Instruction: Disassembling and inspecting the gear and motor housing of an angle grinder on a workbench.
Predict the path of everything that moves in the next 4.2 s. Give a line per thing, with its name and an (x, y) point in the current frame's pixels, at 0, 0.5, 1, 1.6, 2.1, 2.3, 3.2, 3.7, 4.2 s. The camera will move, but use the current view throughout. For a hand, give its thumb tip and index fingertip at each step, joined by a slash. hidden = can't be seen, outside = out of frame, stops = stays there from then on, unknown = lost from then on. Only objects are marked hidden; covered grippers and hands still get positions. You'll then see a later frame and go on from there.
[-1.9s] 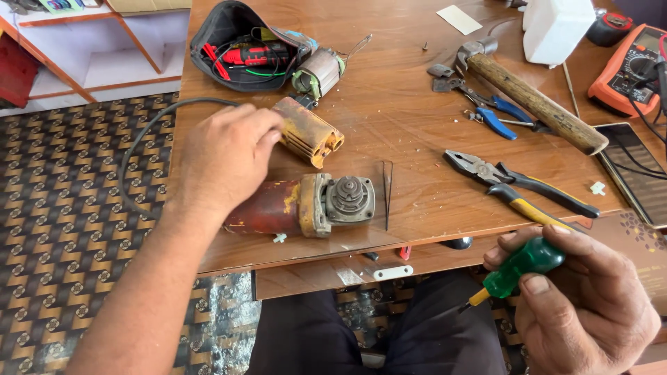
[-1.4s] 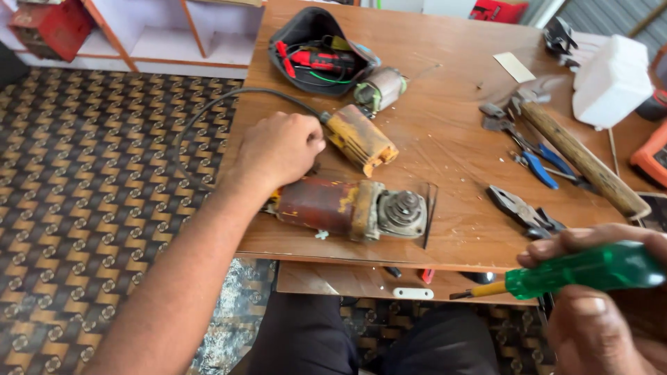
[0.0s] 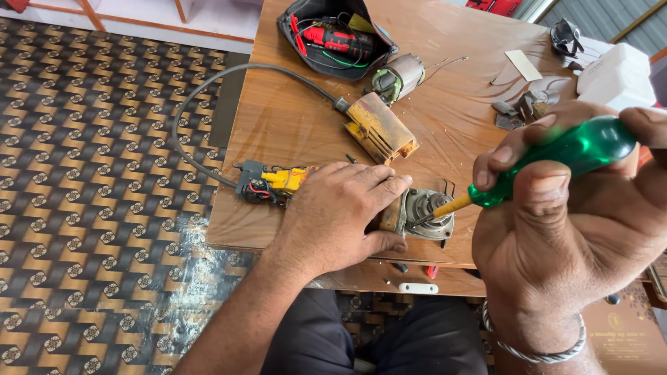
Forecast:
green-handled screwdriver: (532, 169) (528, 162) (526, 160) (507, 167) (507, 173) (507, 174) (505, 182) (508, 171) (467, 181)
left hand: (403, 253)/(404, 177) (404, 253)/(406, 177) (404, 254)/(406, 177) (418, 244)/(400, 182) (414, 245)/(398, 187) (414, 242)/(414, 205) (414, 237)/(410, 224) (418, 250)/(406, 181) (412, 248)/(397, 191)
right hand: (625, 238)/(628, 226) (623, 251)/(633, 239) (602, 257)/(617, 244) (547, 256)/(570, 243) (521, 212)/(587, 182) (495, 196)/(574, 161) (468, 197)/(565, 158) (545, 132)/(548, 133) (532, 125)/(521, 133)

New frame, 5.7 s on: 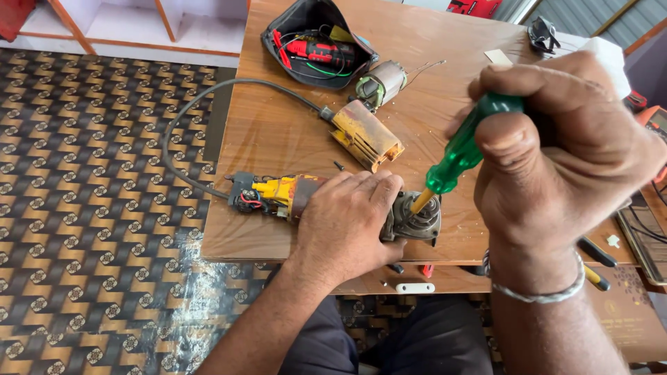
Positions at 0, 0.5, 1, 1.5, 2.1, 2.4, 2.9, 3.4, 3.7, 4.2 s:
green-handled screwdriver: (459, 156) (457, 180) (477, 149) (471, 158) (485, 165) (485, 160) (486, 146) (472, 147) (479, 147) (486, 136)
left hand: (400, 247)/(393, 184) (402, 247)/(395, 184) (405, 248)/(400, 188) (419, 209)/(435, 192) (458, 217)/(428, 183) (452, 201)/(434, 185) (456, 201)/(441, 178) (446, 201)/(432, 187) (452, 199)/(439, 176) (446, 193)/(436, 177)
right hand: (504, 130)/(503, 86) (509, 168)/(498, 132) (551, 129)/(531, 84) (494, 151)/(522, 113) (534, 146)/(523, 105) (499, 143)/(527, 105) (523, 132)/(526, 80) (483, 153)/(500, 91) (530, 140)/(517, 68) (473, 152)/(479, 92)

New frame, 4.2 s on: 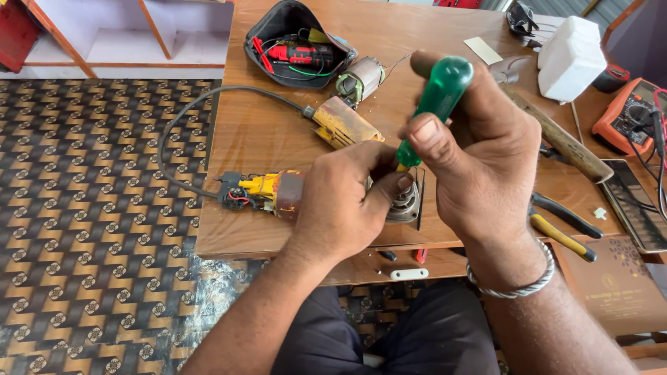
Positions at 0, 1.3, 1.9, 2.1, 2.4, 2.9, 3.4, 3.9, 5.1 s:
green-handled screwdriver: (429, 117) (418, 129) (427, 122) (416, 118) (421, 116) (413, 110) (426, 103) (429, 115) (525, 127)
left hand: (410, 176)/(400, 162) (425, 197)/(389, 177) (411, 184)/(383, 172) (406, 188)/(387, 167) (398, 201)/(374, 185) (381, 215)/(375, 197) (392, 211)/(378, 195) (388, 212)/(378, 195) (313, 146)/(307, 143)
right hand: (413, 132)/(424, 76) (429, 149)/(420, 114) (408, 154)/(413, 112) (419, 139)/(417, 97) (413, 145)/(415, 108) (406, 144)/(407, 115) (403, 160)/(407, 115) (401, 174)/(410, 131) (467, 141)/(496, 95)

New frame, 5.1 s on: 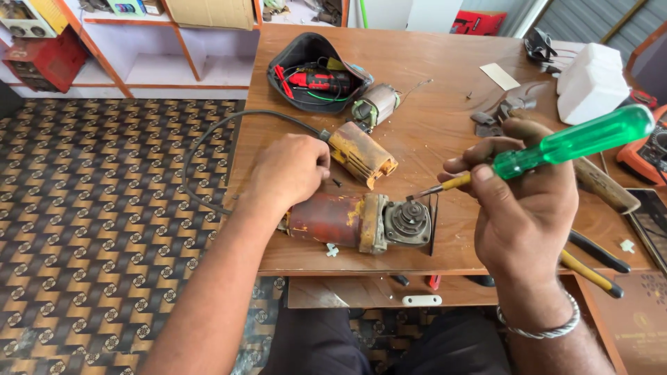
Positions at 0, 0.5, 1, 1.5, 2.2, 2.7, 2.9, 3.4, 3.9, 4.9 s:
green-handled screwdriver: (537, 156) (499, 145) (472, 134) (439, 146) (432, 135) (436, 133) (425, 134) (410, 136) (428, 137) (422, 151)
left hand: (328, 167)/(323, 164) (341, 150)/(342, 147) (379, 204)/(395, 201) (379, 206)/(393, 205) (384, 205)/(397, 200) (390, 204)/(397, 200) (390, 204)/(397, 200) (389, 214)/(395, 203) (393, 229)/(394, 202) (393, 269)/(379, 225)
right hand: (479, 168)/(507, 125) (445, 158)/(515, 97) (493, 113)/(509, 67) (415, 146)/(464, 108) (391, 147)/(458, 86) (391, 143)/(460, 92) (389, 154)/(455, 73) (413, 128)/(444, 76) (449, 117)/(457, 87) (463, 90)/(441, 125)

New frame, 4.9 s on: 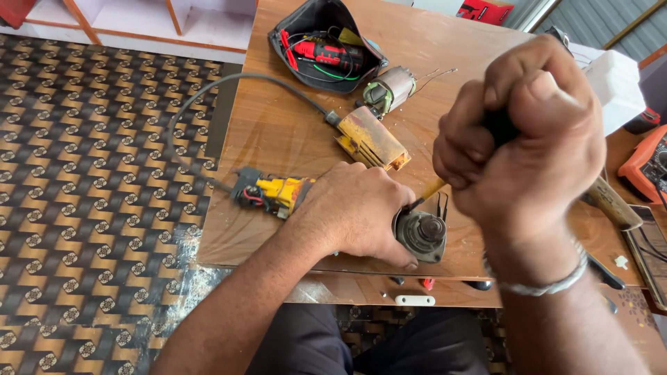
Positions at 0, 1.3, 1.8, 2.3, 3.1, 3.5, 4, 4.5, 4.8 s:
green-handled screwdriver: (479, 144) (480, 146) (493, 147) (491, 149) (487, 146) (477, 148) (486, 138) (486, 145) (490, 150)
left hand: (407, 267)/(392, 218) (404, 204)/(416, 196) (400, 204)/(414, 199) (395, 202)/(408, 203) (396, 203)/(408, 203) (396, 200)/(406, 201) (396, 199)/(409, 197) (404, 205)/(412, 203) (406, 205)/(413, 200)
right hand: (556, 74)/(505, 115) (568, 101)/(542, 63) (525, 113)/(559, 93) (546, 123)/(562, 99) (573, 122)/(574, 74) (536, 133)/(549, 83) (522, 126)/(562, 71) (492, 140)/(558, 96) (502, 143)/(558, 102)

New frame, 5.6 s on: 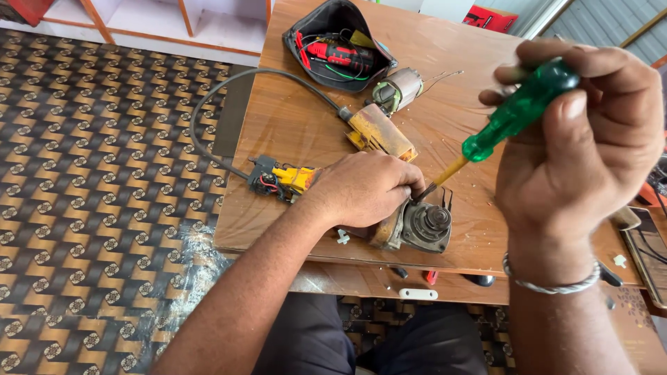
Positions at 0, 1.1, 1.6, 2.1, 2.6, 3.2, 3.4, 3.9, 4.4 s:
green-handled screwdriver: (500, 127) (495, 144) (498, 151) (490, 131) (493, 124) (498, 127) (501, 134) (505, 127) (506, 127)
right hand: (565, 112)/(578, 75) (544, 121)/(572, 91) (550, 147)/(567, 98) (560, 101)/(564, 71) (540, 105)/(573, 64) (571, 98)/(579, 56) (574, 113)/(585, 64) (569, 105)/(573, 72) (577, 96)/(585, 64)

